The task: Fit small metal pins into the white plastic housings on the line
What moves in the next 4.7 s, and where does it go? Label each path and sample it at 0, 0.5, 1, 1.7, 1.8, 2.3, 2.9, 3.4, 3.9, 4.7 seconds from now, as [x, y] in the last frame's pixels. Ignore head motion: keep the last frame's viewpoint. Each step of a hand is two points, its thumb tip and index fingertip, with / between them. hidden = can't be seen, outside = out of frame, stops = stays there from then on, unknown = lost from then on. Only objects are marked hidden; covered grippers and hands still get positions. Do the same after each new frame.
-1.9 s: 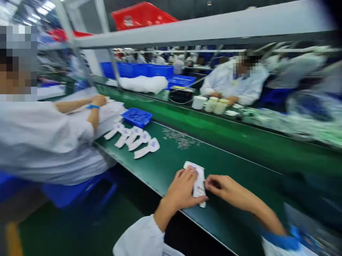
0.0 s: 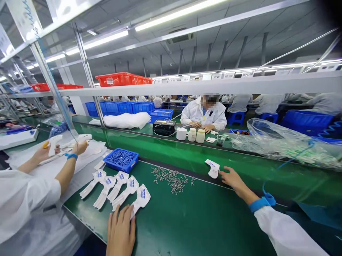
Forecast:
white plastic housing with blue print: [140, 200] [167, 216] [207, 240] [210, 252] [210, 252] [208, 247] [207, 246] [206, 248] [204, 242] [205, 249]
right hand: [214, 172]/[213, 168] [196, 182]/[195, 181] [203, 190]/[198, 188] [204, 238]/[204, 243] [207, 242]/[208, 248] [215, 253]/outside [216, 251]/outside [208, 224]/[206, 228] [196, 186]/[194, 185] [202, 228]/[201, 223]

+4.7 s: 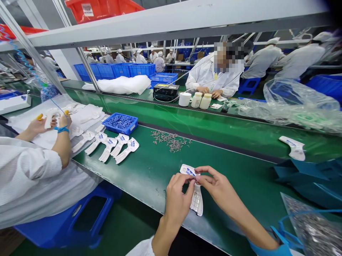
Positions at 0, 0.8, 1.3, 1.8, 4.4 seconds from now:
white plastic housing with blue print: [195, 188] [195, 188] [195, 184] [193, 183] [280, 148]
white plastic housing with blue print: [128, 149] [128, 149] [128, 149] [128, 149] [183, 170]
left hand: [192, 181]/[197, 180] [188, 181]/[192, 178] [205, 205]/[199, 182] [207, 206]/[197, 182] [194, 186]/[193, 180]
right hand: [195, 176]/[194, 172] [193, 179]/[189, 180] [199, 189]/[204, 199] [201, 190]/[205, 198] [196, 175]/[199, 179]

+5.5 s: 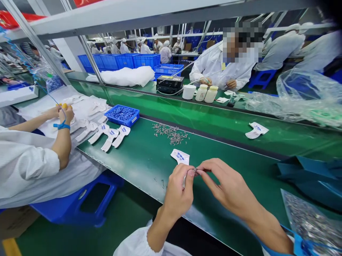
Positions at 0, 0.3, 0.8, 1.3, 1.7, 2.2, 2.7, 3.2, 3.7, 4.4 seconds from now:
small metal pin: [196, 170] [196, 172] [198, 171] [193, 175] [196, 170] [199, 174] [200, 182] [200, 178] hidden hidden
left hand: [193, 171]/[202, 175] [193, 166]/[191, 185] [198, 175]/[200, 173] [187, 173]/[194, 183] [191, 165]/[197, 177] [195, 177]/[199, 175] [198, 171]/[191, 193] [175, 170]/[180, 169] [183, 183]/[182, 168] [183, 184]/[182, 170]
right hand: [202, 172]/[198, 173] [203, 176]/[199, 176] [204, 173]/[202, 173] [201, 180]/[195, 181] [204, 175]/[200, 178] [205, 177]/[204, 180] [208, 188]/[203, 191] [202, 176]/[204, 182] [185, 172]/[186, 176] [183, 171]/[184, 167]

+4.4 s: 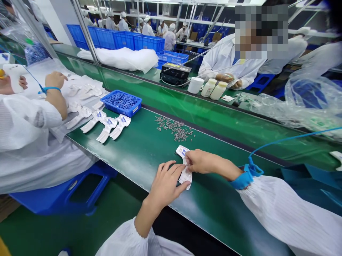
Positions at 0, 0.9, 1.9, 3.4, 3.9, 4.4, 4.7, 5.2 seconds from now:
white plastic housing with blue print: [185, 165] [206, 164] [207, 164] [205, 156] [321, 132] stops
white plastic housing with blue print: [121, 126] [121, 126] [121, 126] [121, 126] [120, 125] [167, 154] [194, 170] [206, 172]
white plastic housing with blue print: [107, 129] [107, 129] [107, 129] [107, 129] [106, 125] [152, 150] [165, 162] [165, 162]
left hand: [189, 185]/[189, 170] [200, 169]/[196, 171] [204, 185]/[204, 170] [203, 183]/[201, 164] [119, 137]/[115, 128] [158, 171]/[161, 157] [198, 193]/[196, 173] [213, 186]/[217, 185]
right hand: [188, 170]/[189, 166] [201, 172]/[194, 169] [207, 171]/[207, 177] [199, 166]/[198, 168] [212, 125]/[208, 124] [202, 135]/[197, 135] [214, 146]/[208, 142] [222, 182]/[211, 174]

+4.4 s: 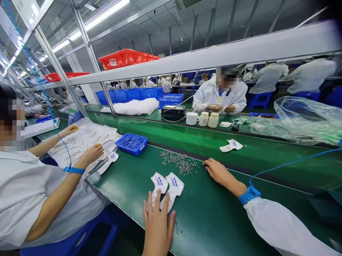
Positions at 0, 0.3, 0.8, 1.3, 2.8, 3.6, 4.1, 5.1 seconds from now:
white plastic housing with blue print: [173, 189] [203, 207] [214, 209] [214, 209] [215, 210] [214, 212] stops
white plastic housing with blue print: [159, 186] [173, 199] stops
left hand: [167, 210]/[168, 193] [214, 240]/[206, 212] [222, 226]/[227, 226] [218, 223]/[217, 214] [224, 239]/[218, 213] [215, 229]/[214, 213] [215, 227]/[217, 228] [228, 244]/[222, 225]
right hand: [207, 166]/[202, 166] [221, 177]/[215, 173] [226, 219]/[219, 211] [223, 220]/[222, 227] [222, 195]/[216, 195] [208, 187]/[209, 191] [219, 221]/[218, 226] [225, 226]/[228, 232]

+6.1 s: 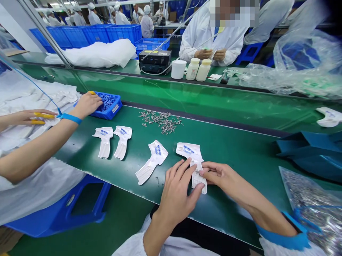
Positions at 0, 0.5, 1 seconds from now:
white plastic housing with blue print: [196, 163] [229, 104] [229, 104]
white plastic housing with blue print: [153, 160] [154, 159] [190, 173]
left hand: [201, 186]/[200, 167] [151, 174]/[154, 163] [189, 197]/[193, 179]
right hand: [198, 170]/[196, 176] [203, 118]/[201, 115] [197, 133]/[194, 135]

